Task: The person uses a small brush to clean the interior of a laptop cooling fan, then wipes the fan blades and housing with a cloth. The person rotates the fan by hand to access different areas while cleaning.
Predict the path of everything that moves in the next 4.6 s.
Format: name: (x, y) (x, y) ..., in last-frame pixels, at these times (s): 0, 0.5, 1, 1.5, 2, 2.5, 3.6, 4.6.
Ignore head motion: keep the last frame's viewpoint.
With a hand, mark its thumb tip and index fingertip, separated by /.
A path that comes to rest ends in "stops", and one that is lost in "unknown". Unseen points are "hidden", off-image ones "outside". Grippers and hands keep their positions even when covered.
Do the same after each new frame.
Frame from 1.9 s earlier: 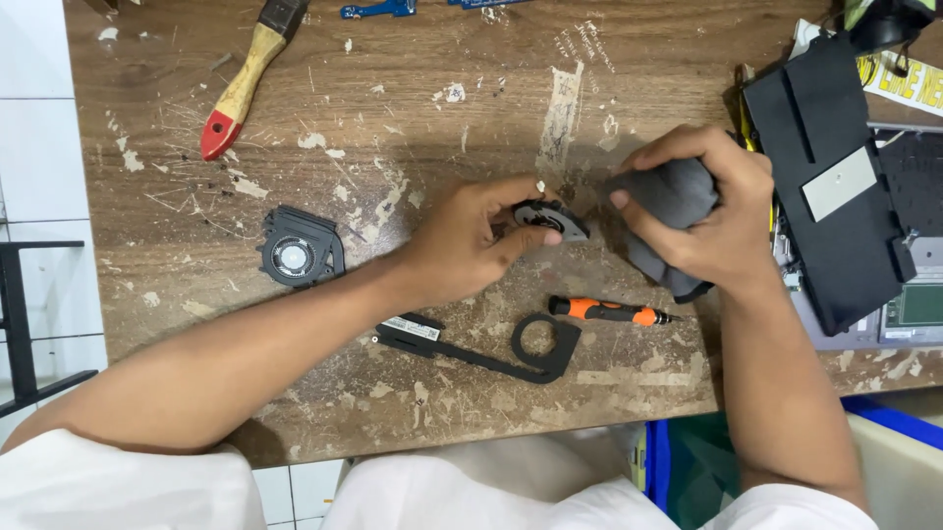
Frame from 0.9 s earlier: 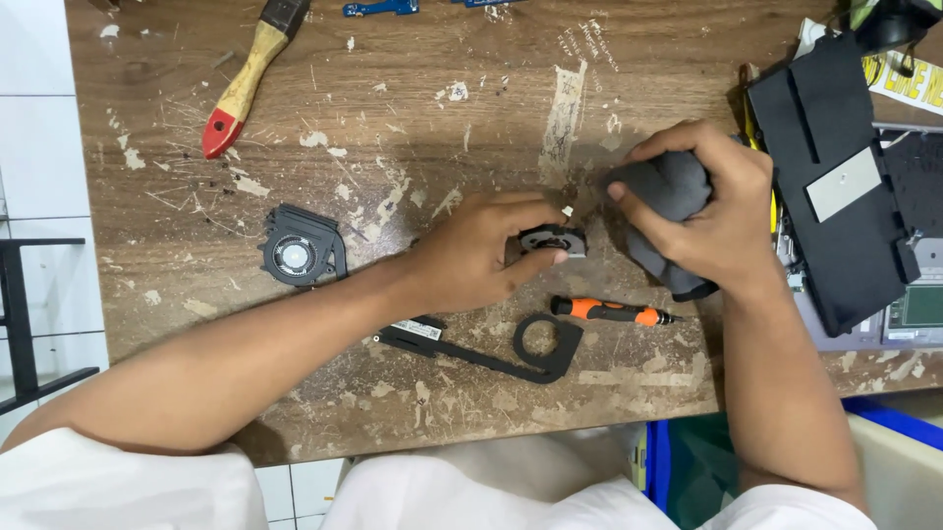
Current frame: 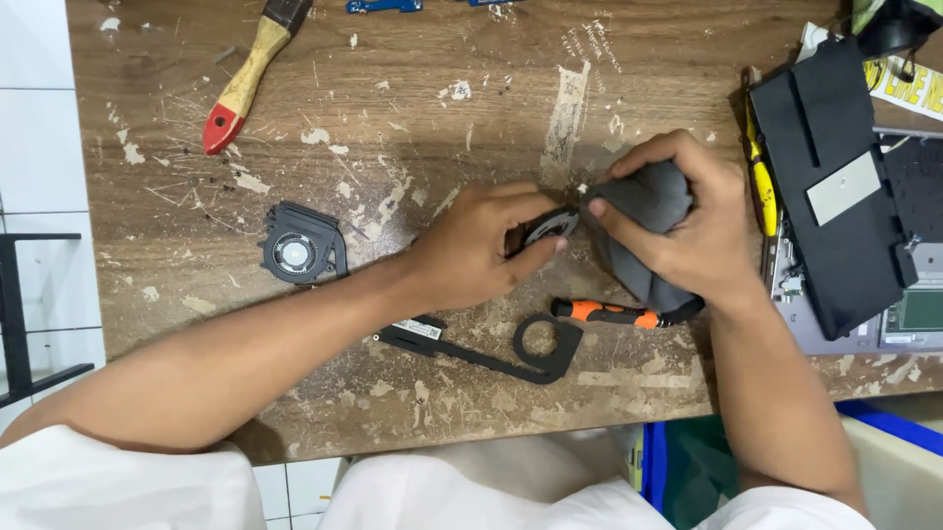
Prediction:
gray and yellow microfiber cloth: (648, 224) (657, 202) (648, 198) (675, 171) stops
left hand: (562, 243)/(570, 226) (556, 233)/(575, 204) (548, 260)/(566, 210) (553, 260)/(545, 208) (537, 258)/(521, 204) (538, 263)/(522, 202) (537, 264)/(541, 195) (537, 266)/(539, 195)
right hand: (595, 206)/(626, 180) (613, 166)/(635, 153) (621, 175)/(614, 195) (571, 221)/(569, 204) (554, 284)/(549, 205) (553, 281)/(577, 212) (562, 311)/(545, 210) (564, 286)/(547, 210)

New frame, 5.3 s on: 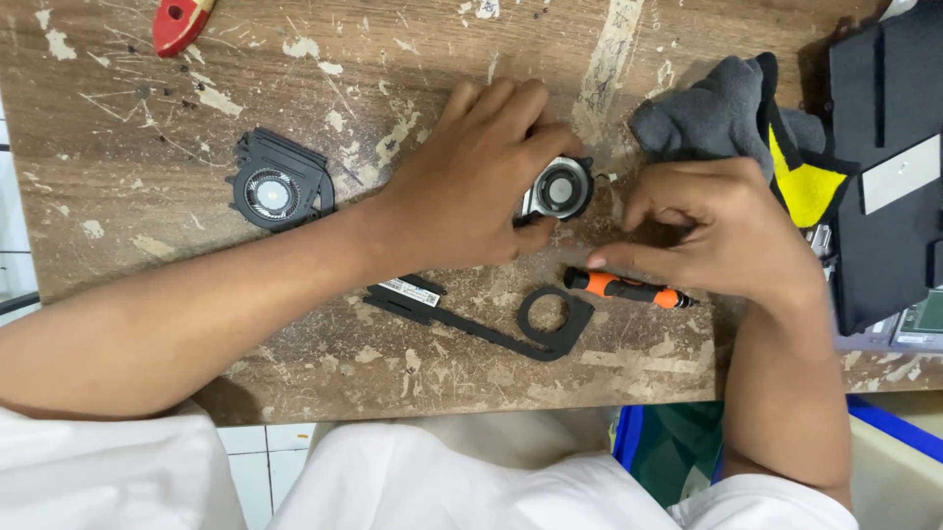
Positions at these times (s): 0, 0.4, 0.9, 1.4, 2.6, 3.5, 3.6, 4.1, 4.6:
right hand: (591, 262)/(636, 239) (584, 259)/(581, 182) (584, 259)/(579, 183) stops

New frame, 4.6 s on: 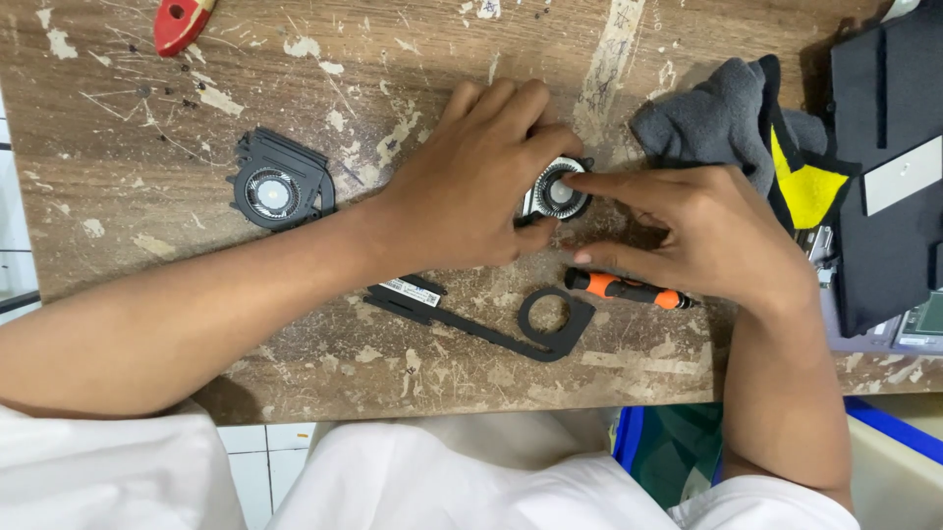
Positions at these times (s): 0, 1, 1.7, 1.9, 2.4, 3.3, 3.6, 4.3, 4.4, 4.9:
right hand: (580, 261)/(573, 181) (575, 268)/(571, 212) (570, 255)/(576, 181) (569, 257)/(573, 178) (568, 254)/(569, 175) (579, 253)/(599, 199) (582, 249)/(633, 225) (574, 259)/(573, 179) (574, 260)/(598, 216) (573, 261)/(565, 185)

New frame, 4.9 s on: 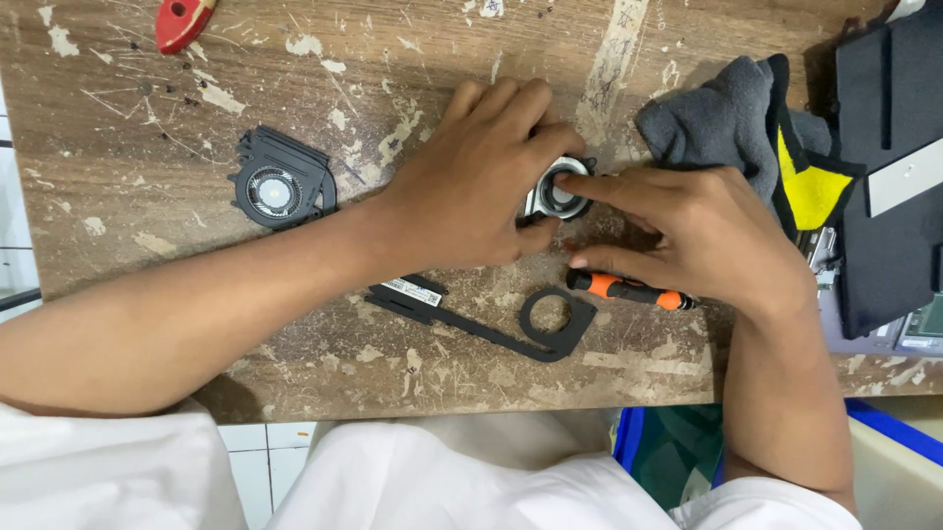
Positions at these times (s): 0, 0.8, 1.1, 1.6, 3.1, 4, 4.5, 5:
gray and yellow microfiber cloth: (743, 137) (743, 137) (743, 137) (714, 144) (693, 208) (691, 208) (684, 211) (684, 212)
left hand: (553, 233)/(572, 153) (555, 232)/(573, 155) (555, 232)/(572, 155) (561, 234)/(577, 150) (565, 245)/(553, 209) stops
right hand: (575, 261)/(568, 185) (576, 258)/(570, 187) (575, 259)/(569, 187) (647, 175)/(680, 153) (600, 205)/(601, 180) (611, 198)/(615, 182) (600, 200)/(603, 184) (590, 209)/(597, 189)

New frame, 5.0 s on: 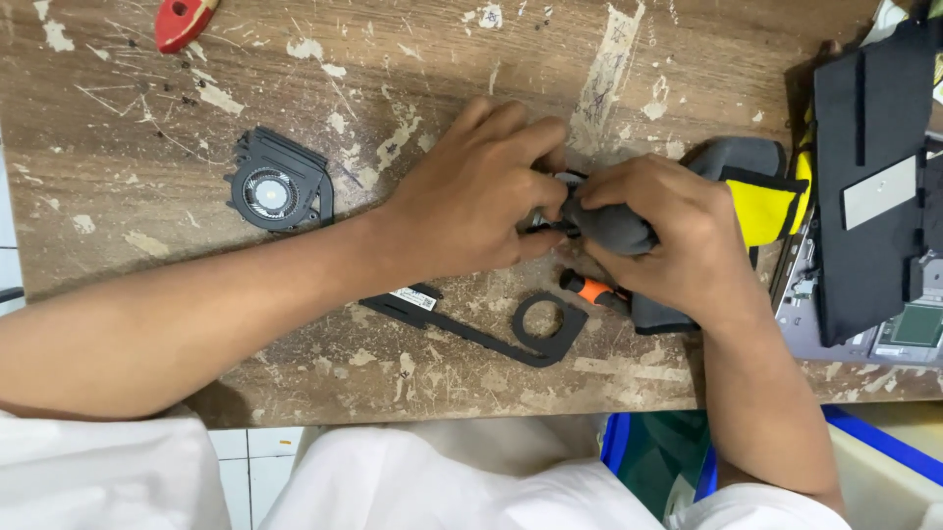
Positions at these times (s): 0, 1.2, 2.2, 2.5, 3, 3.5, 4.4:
left hand: (561, 254)/(547, 216) (557, 252)/(554, 209) (551, 248)/(568, 185) (555, 253)/(565, 190) (557, 254)/(557, 197) (555, 252)/(561, 202) (556, 251)/(555, 204)
right hand: (584, 217)/(592, 198) (615, 191)/(614, 176) (606, 193)/(628, 183) (606, 210)/(611, 189) (587, 245)/(593, 219) (590, 209)/(608, 193) (589, 209)/(610, 195)

